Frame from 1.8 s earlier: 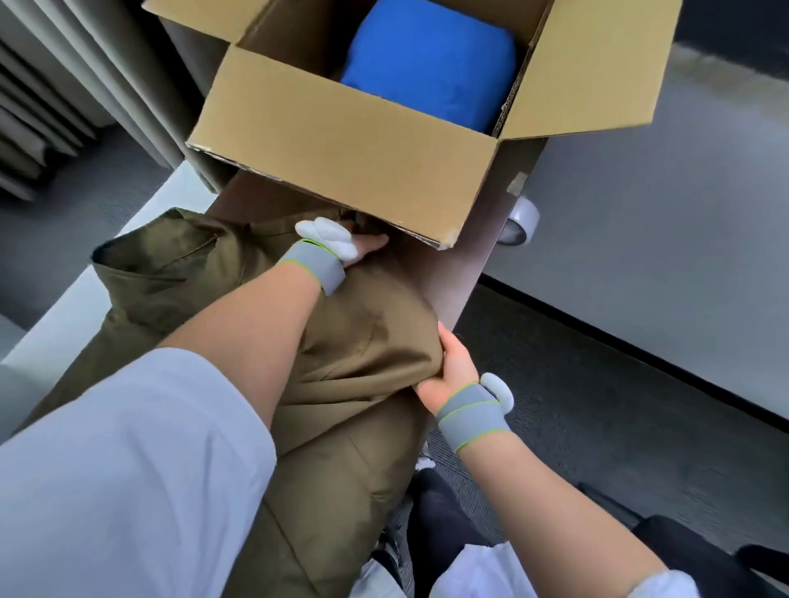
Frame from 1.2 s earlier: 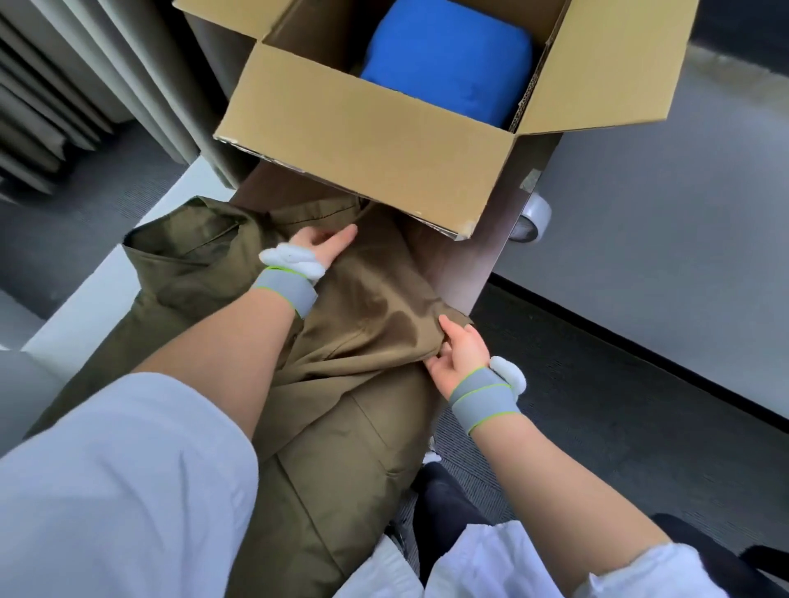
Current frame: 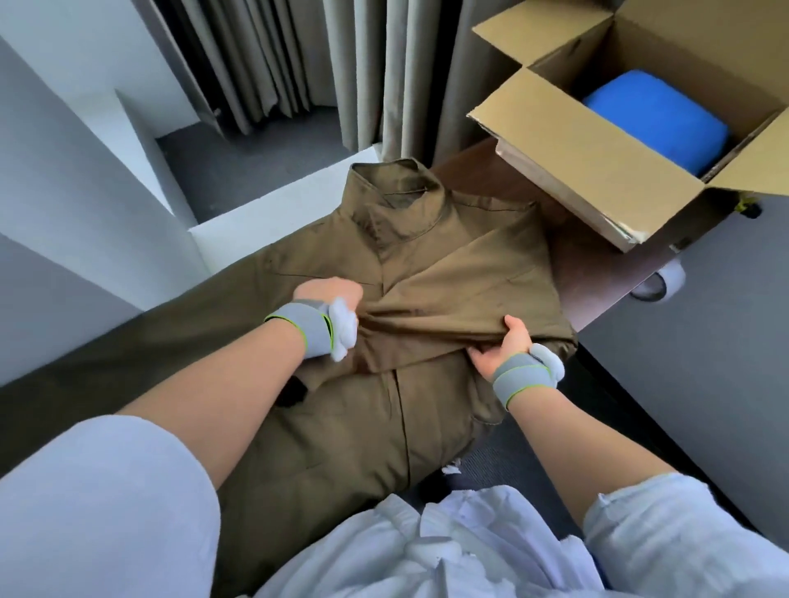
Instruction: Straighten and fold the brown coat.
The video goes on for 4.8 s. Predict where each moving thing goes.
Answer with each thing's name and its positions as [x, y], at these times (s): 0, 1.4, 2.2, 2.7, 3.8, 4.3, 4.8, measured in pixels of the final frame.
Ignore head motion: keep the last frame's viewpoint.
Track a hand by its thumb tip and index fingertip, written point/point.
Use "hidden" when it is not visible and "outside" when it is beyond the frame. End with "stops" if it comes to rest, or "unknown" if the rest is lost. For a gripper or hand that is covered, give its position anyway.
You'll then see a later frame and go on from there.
brown coat: [382, 358] [365, 353] [348, 345] [377, 330] [390, 331] [352, 333] [296, 373]
left hand: [354, 323]/[348, 317] [261, 313]/[247, 319] [270, 347]/[259, 352] [453, 246]/[456, 258] [386, 315]/[358, 277] [138, 384]/[155, 392] [197, 335]/[204, 338]
right hand: [501, 313]/[489, 316] [394, 335]/[393, 340] [337, 348]/[348, 312] [510, 255]/[456, 274] [381, 298]/[376, 271] [239, 370]/[238, 341] [264, 286]/[249, 316]

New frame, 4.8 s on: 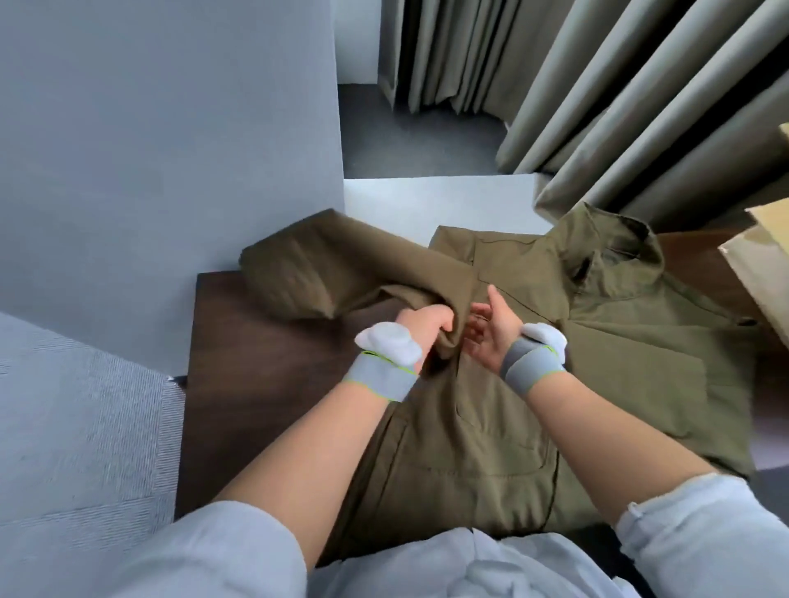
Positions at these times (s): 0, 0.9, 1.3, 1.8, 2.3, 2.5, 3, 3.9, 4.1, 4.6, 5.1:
brown coat: [530, 395] [599, 398] [608, 393] [574, 367] [568, 345] [568, 353] [591, 372] [628, 392] [638, 401] [621, 412] [608, 402]
left hand: [440, 314]/[444, 320] [536, 392]/[545, 339] [480, 379]/[492, 328] [452, 261]/[441, 251] [471, 218]/[462, 206] [464, 209]/[447, 218] [578, 366]/[552, 345] [692, 457]/[682, 410] [688, 419]/[670, 387] [636, 365]/[621, 382] [565, 366]/[566, 378]

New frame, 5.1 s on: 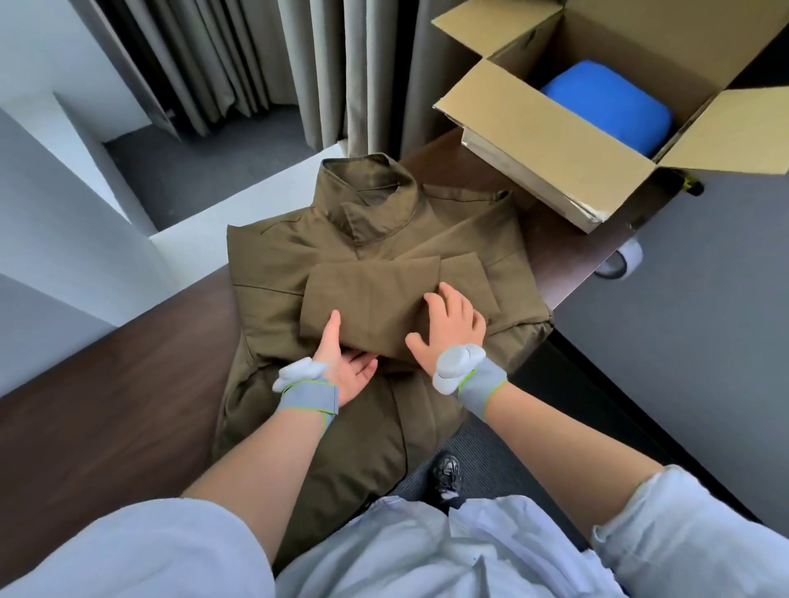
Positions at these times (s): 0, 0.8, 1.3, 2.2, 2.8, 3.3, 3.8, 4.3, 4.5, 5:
brown coat: [382, 333] [390, 320] [399, 321] [389, 367] [375, 404] [406, 402] [398, 331] [367, 239] [369, 245] [373, 266]
left hand: [352, 319]/[364, 327] [332, 334]/[318, 334] [385, 341]/[374, 305] [280, 550]/[252, 519] outside [311, 543]/[310, 571] [255, 329]/[268, 353] [192, 107]/[214, 98] [214, 164]/[232, 160] [348, 276]/[320, 254]
right hand: [416, 335]/[427, 298] [382, 332]/[386, 289] [419, 342]/[416, 298] [384, 505]/[382, 445] outside/[312, 566] [361, 585]/[403, 529] [469, 376]/[458, 357] [377, 131]/[364, 125] [354, 156]/[342, 138] [350, 259]/[362, 224]

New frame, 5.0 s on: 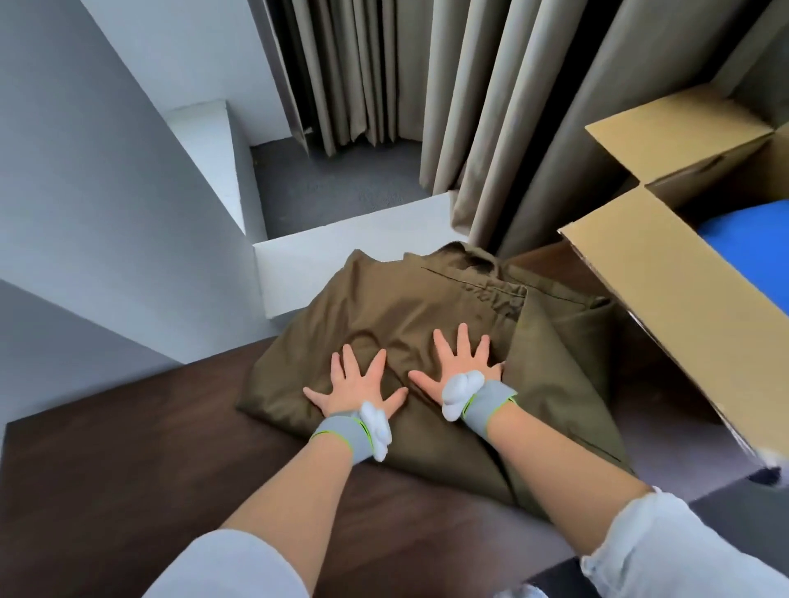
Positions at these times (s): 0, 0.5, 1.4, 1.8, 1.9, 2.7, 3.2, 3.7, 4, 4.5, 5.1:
brown coat: [438, 370] [307, 489] [354, 477] [365, 471] [360, 472] [332, 428] [325, 429] [334, 453] [350, 457] [359, 451] [355, 467]
left hand: [405, 384]/[384, 345] [272, 505]/[251, 475] [391, 394]/[393, 378] [393, 393]/[396, 369] [398, 393]/[405, 372] [271, 421]/[243, 388] [293, 473]/[270, 439] [430, 491]/[401, 446] [384, 490]/[368, 452] [239, 407]/[227, 360] [251, 362]/[271, 331]
right hand: [413, 366]/[438, 324] [288, 519]/[310, 451] [464, 402]/[477, 408] [504, 401]/[501, 385] [511, 395]/[499, 361] [410, 377]/[409, 336] [518, 452]/[542, 447] [575, 453]/[572, 460] [509, 446]/[510, 401] [357, 389]/[346, 342] [315, 418]/[320, 400]

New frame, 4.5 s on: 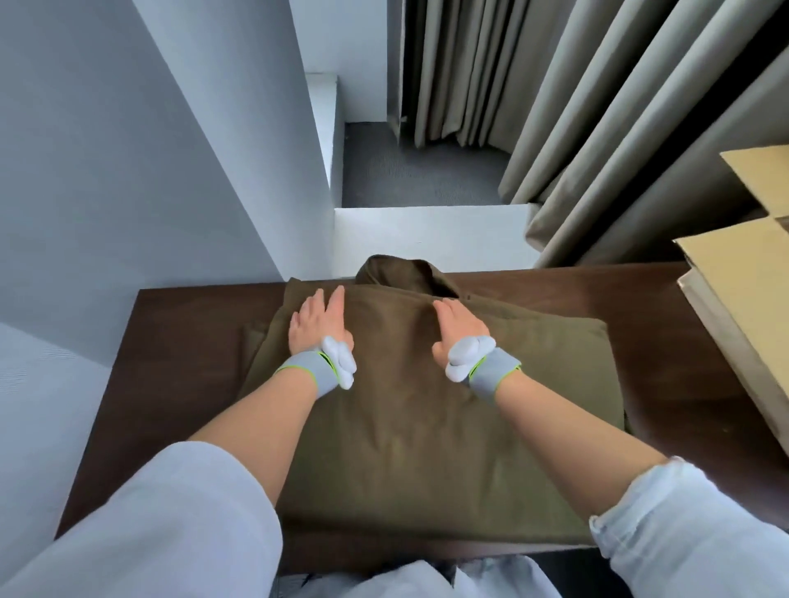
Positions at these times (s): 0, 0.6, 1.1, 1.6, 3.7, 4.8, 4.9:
brown coat: [425, 401] [419, 415] [434, 474] [405, 461] [411, 450] [411, 391] [419, 402]
left hand: [336, 329]/[334, 286] [369, 288]/[387, 268] [341, 496]/[332, 515] [326, 466]/[327, 479] [364, 377]/[352, 355] [353, 328]/[349, 315] [363, 346]/[360, 324]
right hand: [443, 343]/[439, 300] [410, 352]/[411, 341] [389, 504]/[403, 471] [446, 420]/[454, 403] [461, 469]/[466, 460] [444, 354]/[434, 307] [420, 402]/[433, 349]

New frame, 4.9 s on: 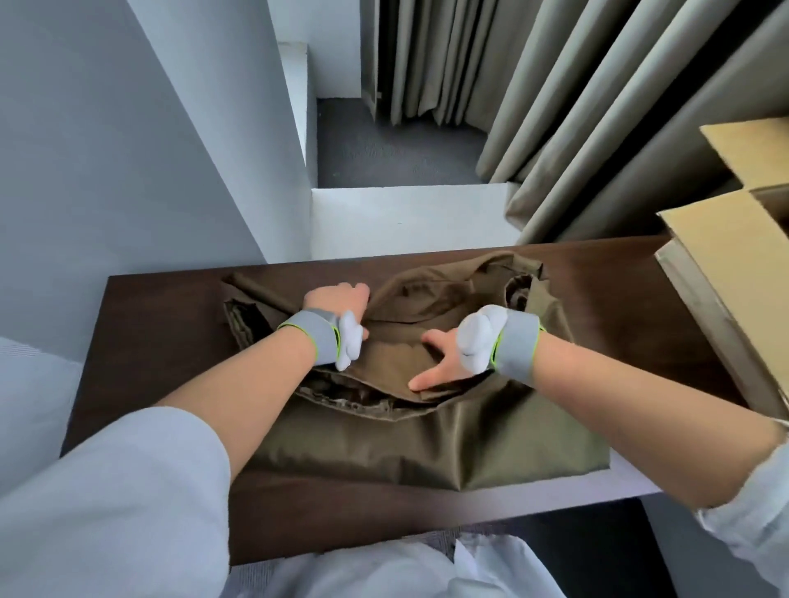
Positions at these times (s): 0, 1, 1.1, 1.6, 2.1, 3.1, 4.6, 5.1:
brown coat: [413, 376] [405, 471] [401, 464] [397, 442] [417, 400] [408, 427] [372, 438] [362, 441]
left hand: [354, 324]/[350, 303] [413, 420]/[372, 349] [404, 410]/[369, 351] [384, 340]/[393, 336] [413, 287]/[416, 265] [393, 393]/[404, 376] unknown
right hand: [416, 375]/[425, 324] [427, 483]/[440, 499] [428, 446]/[429, 431] [409, 478]/[401, 438] [401, 369]/[408, 328] [433, 360]/[423, 335] [463, 327]/[456, 318] [437, 420]/[419, 355]

